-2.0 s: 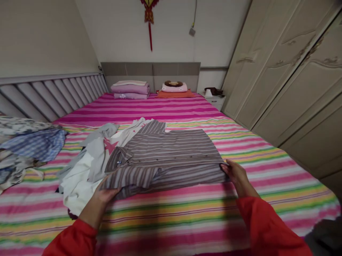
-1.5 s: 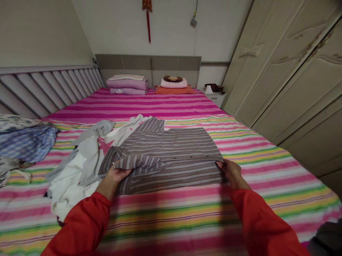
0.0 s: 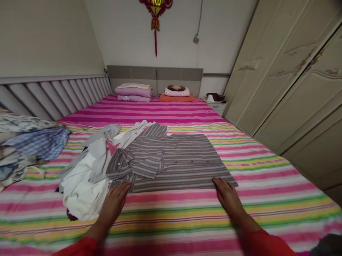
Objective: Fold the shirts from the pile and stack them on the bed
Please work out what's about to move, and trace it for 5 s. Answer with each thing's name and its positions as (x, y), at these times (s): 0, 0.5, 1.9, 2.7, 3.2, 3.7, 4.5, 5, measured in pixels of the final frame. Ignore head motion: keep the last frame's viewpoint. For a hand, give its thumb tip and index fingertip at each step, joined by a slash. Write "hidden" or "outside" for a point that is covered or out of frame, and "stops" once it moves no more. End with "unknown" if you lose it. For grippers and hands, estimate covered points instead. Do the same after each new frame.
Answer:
gray striped short-sleeved shirt: (170, 161) (170, 161) (170, 161) (170, 161) (163, 181) (161, 183) (167, 179) (171, 174)
left hand: (123, 195)/(131, 186) (116, 210)/(128, 198) (136, 189)/(139, 178) (130, 200)/(130, 186) (134, 202)/(134, 190) (113, 193)/(132, 187) (149, 186)/(151, 176) (150, 172)/(150, 163)
right hand: (220, 190)/(210, 179) (226, 201)/(216, 191) (203, 192)/(199, 181) (171, 170)/(172, 164) (154, 166)/(155, 164) (147, 209)/(138, 212) (173, 181)/(171, 172) (178, 171)/(177, 162)

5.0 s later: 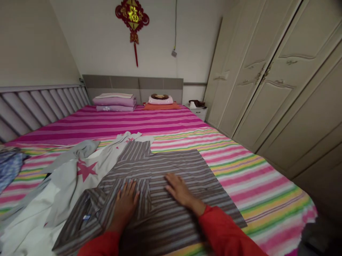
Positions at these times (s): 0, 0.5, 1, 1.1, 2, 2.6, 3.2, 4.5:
gray striped short-sleeved shirt: (158, 197) (154, 195) (155, 191) (154, 192) (157, 195) (158, 189) (160, 195) (156, 192)
left hand: (136, 192)/(135, 182) (136, 193)/(134, 182) (135, 195)/(134, 184) (135, 195)/(134, 184) (136, 195)/(135, 185) (139, 170)/(138, 163) (137, 179)/(138, 171) (128, 182)/(128, 174)
right hand: (167, 186)/(165, 176) (193, 163)/(194, 158) (179, 162)/(177, 156) (190, 156)/(190, 152) (177, 165)/(179, 158) (178, 167)/(179, 160) (178, 166)/(179, 160) (192, 156)/(193, 151)

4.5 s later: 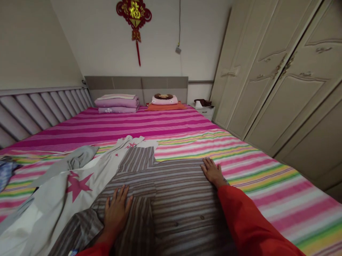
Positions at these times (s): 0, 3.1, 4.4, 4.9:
gray striped short-sleeved shirt: (160, 208) (171, 234) (167, 241) (167, 241)
right hand: (202, 164)/(202, 158) (219, 202)/(204, 194) (231, 195)/(223, 191) (208, 236)/(203, 224)

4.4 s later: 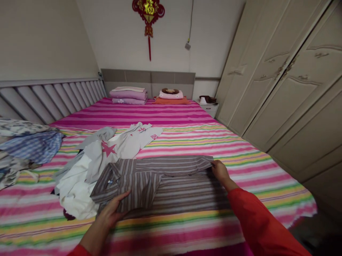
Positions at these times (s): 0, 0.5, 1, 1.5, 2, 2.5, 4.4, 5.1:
left hand: (131, 191)/(131, 189) (130, 200)/(130, 199) (124, 198)/(123, 197) (139, 177)/(142, 171) (149, 172)/(148, 164) (149, 171)/(147, 164) (138, 183)/(140, 178) (140, 183)/(138, 174)
right hand: (214, 166)/(209, 164) (192, 184)/(190, 179) (154, 193)/(156, 198) (151, 175)/(152, 167) (172, 166)/(173, 159) (205, 161)/(207, 157) (190, 165)/(191, 159) (194, 176)/(195, 169)

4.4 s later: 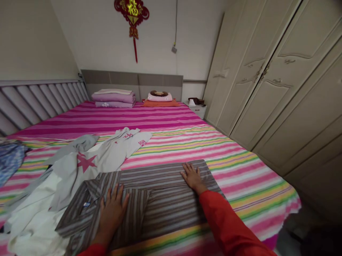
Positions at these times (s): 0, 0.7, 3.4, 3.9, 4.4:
gray striped short-sleeved shirt: (152, 201) (159, 199) (181, 193) stops
left hand: (124, 199)/(127, 192) (126, 199)/(123, 189) (162, 208)/(164, 198) (150, 191)/(148, 180) (151, 201)/(153, 188)
right hand: (181, 172)/(182, 164) (186, 184)/(187, 175) (163, 180)/(156, 183) (165, 174)/(163, 169) (129, 192)/(128, 180)

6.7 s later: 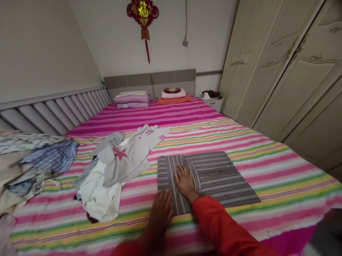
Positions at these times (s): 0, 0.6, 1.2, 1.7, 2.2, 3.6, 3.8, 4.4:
left hand: (169, 209)/(172, 195) (165, 183)/(165, 175) (165, 184)/(165, 174) (163, 183)/(164, 174) (170, 171)/(169, 164) (173, 191)/(172, 180) (173, 203)/(174, 189) (168, 194)/(169, 183)
right hand: (176, 174)/(176, 167) (166, 173)/(165, 165) (175, 165)/(176, 158) (185, 186)/(183, 177) (179, 184)/(176, 174) (180, 184)/(177, 175) (176, 181)/(174, 174) (159, 163)/(161, 159)

